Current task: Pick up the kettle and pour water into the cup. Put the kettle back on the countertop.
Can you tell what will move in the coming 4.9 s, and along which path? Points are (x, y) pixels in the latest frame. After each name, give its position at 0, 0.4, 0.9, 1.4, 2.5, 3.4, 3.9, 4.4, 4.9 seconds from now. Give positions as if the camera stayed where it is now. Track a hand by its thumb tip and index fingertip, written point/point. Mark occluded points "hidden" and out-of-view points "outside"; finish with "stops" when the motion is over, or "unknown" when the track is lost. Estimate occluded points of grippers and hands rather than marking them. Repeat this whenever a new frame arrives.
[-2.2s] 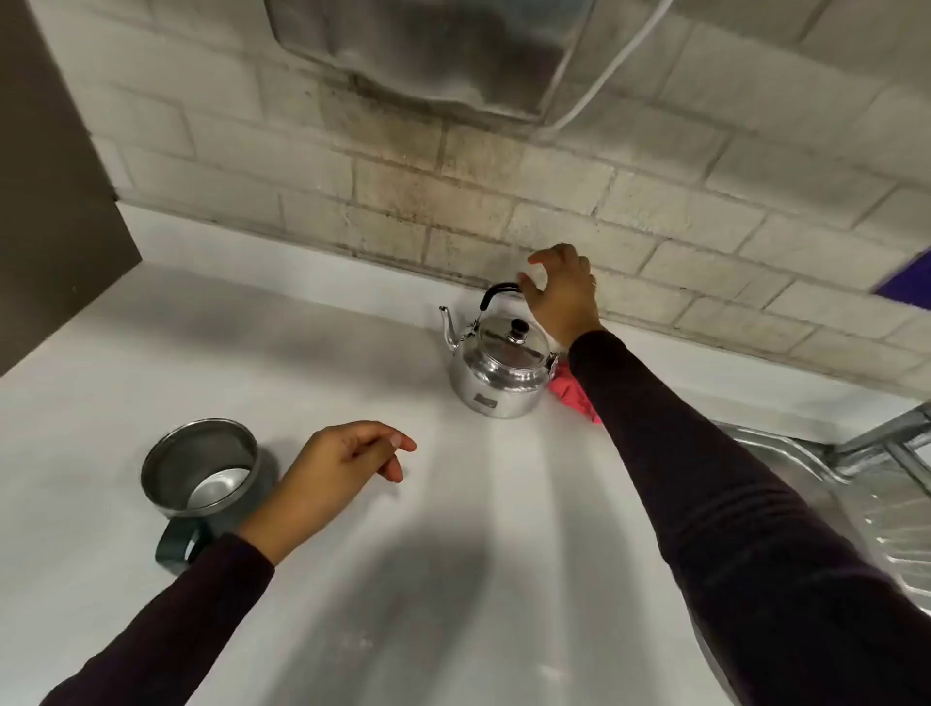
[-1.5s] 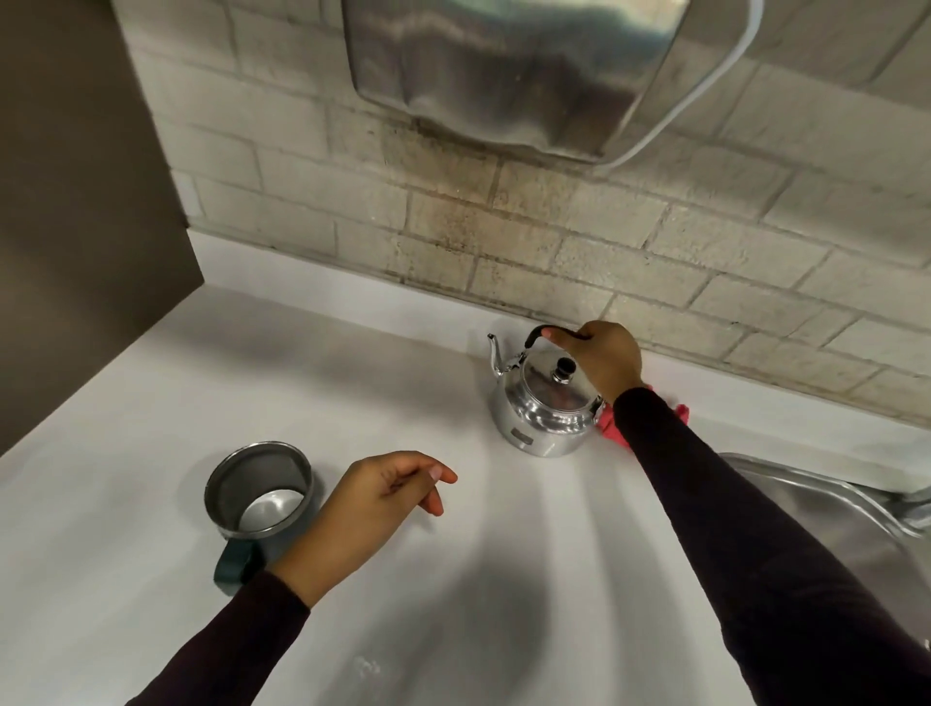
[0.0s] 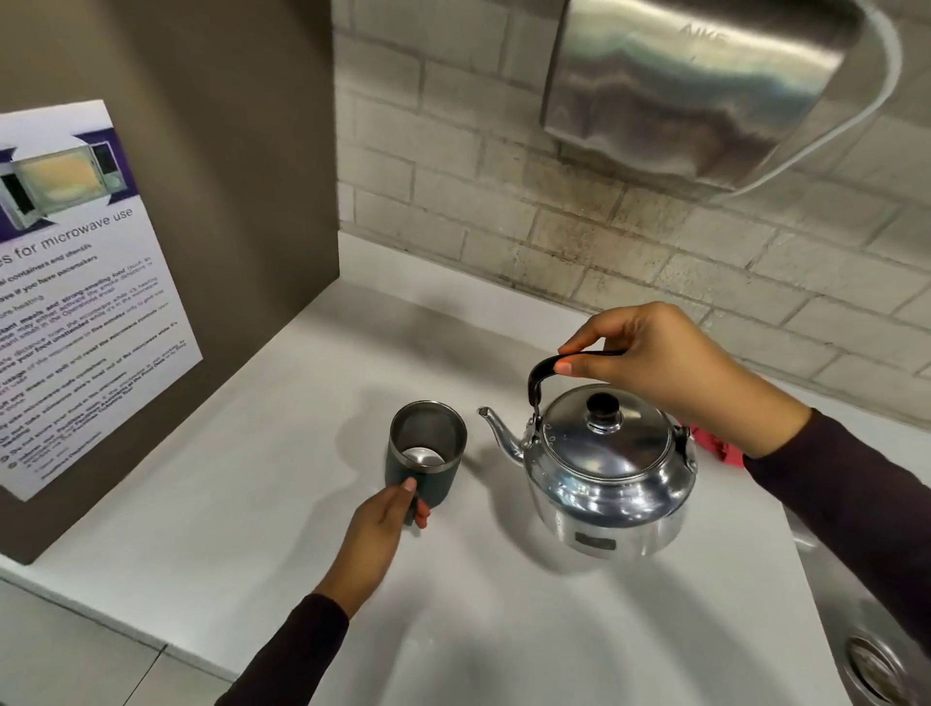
silver metal kettle with black handle: (605, 473) (607, 478) (636, 488) (657, 480) (670, 478) (629, 539) (659, 527) (686, 446) (653, 415)
left hand: (407, 479)/(425, 519) (410, 480)/(419, 521) (410, 480)/(417, 522) (412, 480)/(418, 520) (411, 480)/(417, 522) (376, 471)/(387, 484) (462, 452)/(469, 481) (557, 448)/(560, 476) (555, 437)/(563, 462)
right hand: (551, 364)/(557, 356) (514, 363)/(527, 357) (510, 371)/(531, 366) (523, 364)/(545, 358) (519, 362)/(541, 354) (609, 406)/(692, 449) (701, 397)/(724, 452) (730, 350)/(741, 384) (685, 348)/(686, 372)

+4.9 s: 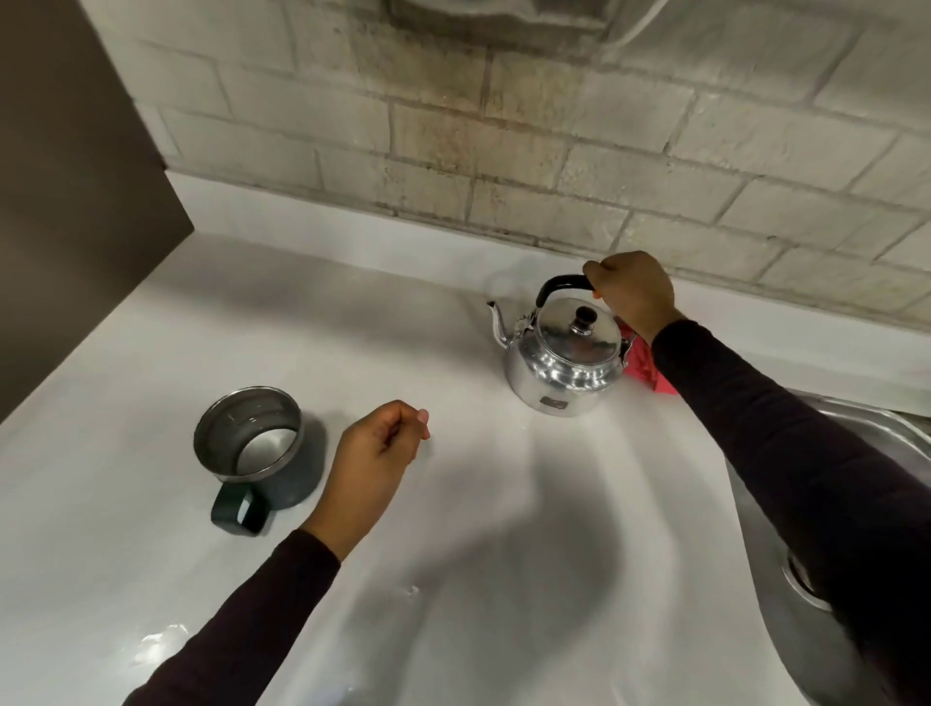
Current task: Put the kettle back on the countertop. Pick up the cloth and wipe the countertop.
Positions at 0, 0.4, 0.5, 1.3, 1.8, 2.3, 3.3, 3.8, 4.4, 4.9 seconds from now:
dark green steel mug: (259, 451) (259, 451) (259, 451) (259, 451) (259, 451) (259, 451) (259, 451) (259, 451) (247, 436) (201, 428)
red cloth: (644, 364) (644, 364) (644, 364) (644, 364) (680, 355) (795, 421) (315, 590) (338, 568) (208, 633) (333, 550)
left hand: (419, 411)/(421, 444) (438, 411)/(440, 444) (440, 414)/(444, 449) (461, 423)/(462, 457) (496, 442)/(499, 476) (484, 460)/(484, 496) (205, 519)/(208, 564) (225, 491)/(229, 498) (243, 465)/(211, 523) (190, 458)/(145, 528)
right hand: (593, 270)/(598, 300) (615, 287)/(606, 272) (626, 303)/(611, 269) (673, 329)/(658, 339) (673, 363)/(670, 363) (761, 335)/(753, 330) (450, 519)/(452, 498) (356, 539)/(342, 506) (426, 469)/(428, 442) (381, 527)/(393, 459)

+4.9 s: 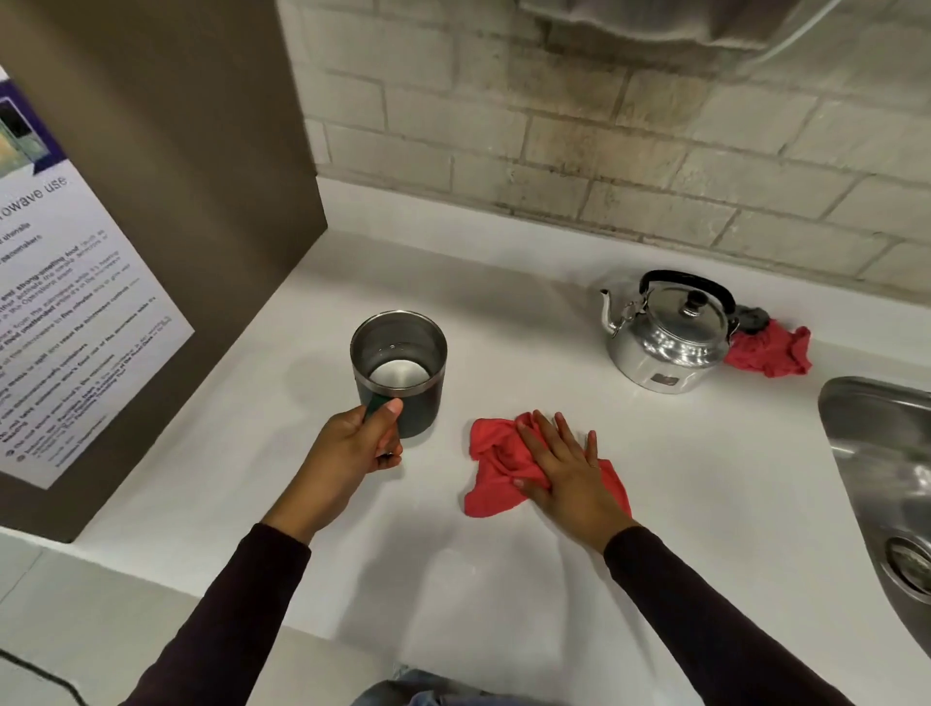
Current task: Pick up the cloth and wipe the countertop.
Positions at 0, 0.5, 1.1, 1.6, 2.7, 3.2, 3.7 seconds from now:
dark green steel mug: (399, 373) (345, 365) (332, 376) (334, 377) (406, 414) (395, 413) (395, 413)
red cloth: (527, 466) (436, 396) (498, 384) (397, 474) (509, 487) (519, 489) (792, 425)
left hand: (393, 395)/(374, 443) (341, 394)/(320, 448) (328, 410)/(304, 462) (326, 414)/(302, 463) (404, 442)/(401, 481) (430, 461)/(425, 508) (645, 442)/(654, 479)
right hand: (515, 476)/(522, 419) (430, 392)/(436, 364) (506, 384)/(499, 354) (377, 475)/(356, 464) (511, 484)/(493, 459) (556, 499)/(531, 467) (824, 419)/(804, 398)

